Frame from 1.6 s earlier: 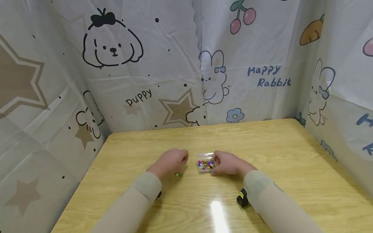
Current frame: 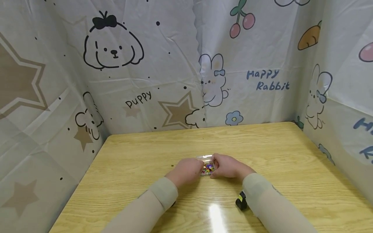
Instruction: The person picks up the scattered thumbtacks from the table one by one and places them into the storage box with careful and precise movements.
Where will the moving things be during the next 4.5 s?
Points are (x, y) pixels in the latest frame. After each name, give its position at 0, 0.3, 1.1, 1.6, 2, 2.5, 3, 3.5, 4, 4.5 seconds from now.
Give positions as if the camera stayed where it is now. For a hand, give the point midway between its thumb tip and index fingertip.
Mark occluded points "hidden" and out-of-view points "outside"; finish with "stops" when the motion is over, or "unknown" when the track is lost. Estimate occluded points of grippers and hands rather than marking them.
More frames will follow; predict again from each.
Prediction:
left hand: (196, 168) (196, 169) (175, 162) (171, 168) (172, 168) (170, 168) (170, 167) (179, 167) (196, 170) (197, 169)

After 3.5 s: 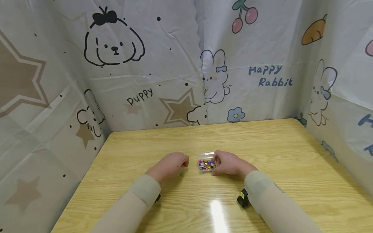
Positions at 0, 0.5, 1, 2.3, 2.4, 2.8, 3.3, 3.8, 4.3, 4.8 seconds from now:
left hand: (181, 164) (197, 168) (199, 167) (188, 161) (184, 160) (176, 164) (176, 165) (178, 164) (185, 162) (195, 165)

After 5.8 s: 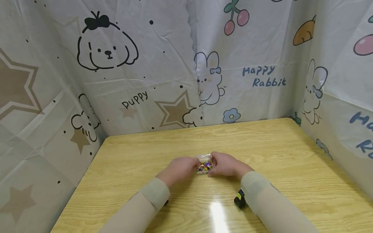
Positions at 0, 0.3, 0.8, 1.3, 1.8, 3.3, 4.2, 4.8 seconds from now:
left hand: (193, 166) (186, 165) (175, 167) (175, 168) (179, 166) (194, 167) (178, 168) (176, 170)

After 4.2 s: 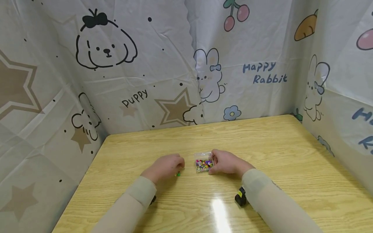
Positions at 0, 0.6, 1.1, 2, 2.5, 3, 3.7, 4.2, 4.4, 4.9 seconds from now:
left hand: (179, 166) (176, 168) (177, 168) (191, 165) (194, 165) (193, 165) (178, 168) (172, 171) (171, 170) (175, 168)

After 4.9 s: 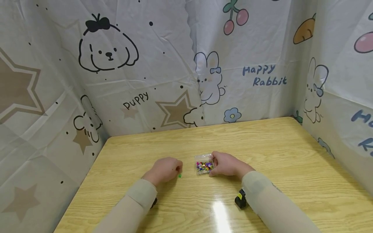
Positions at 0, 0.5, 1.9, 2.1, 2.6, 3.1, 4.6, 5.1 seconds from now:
left hand: (175, 169) (184, 167) (192, 167) (186, 164) (177, 170) (177, 171) (197, 168) (191, 166)

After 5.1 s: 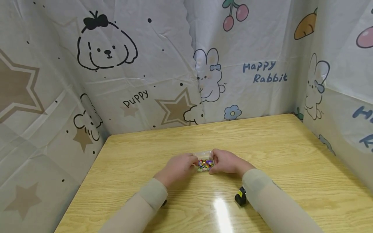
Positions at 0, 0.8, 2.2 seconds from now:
left hand: (191, 164) (177, 171) (194, 163)

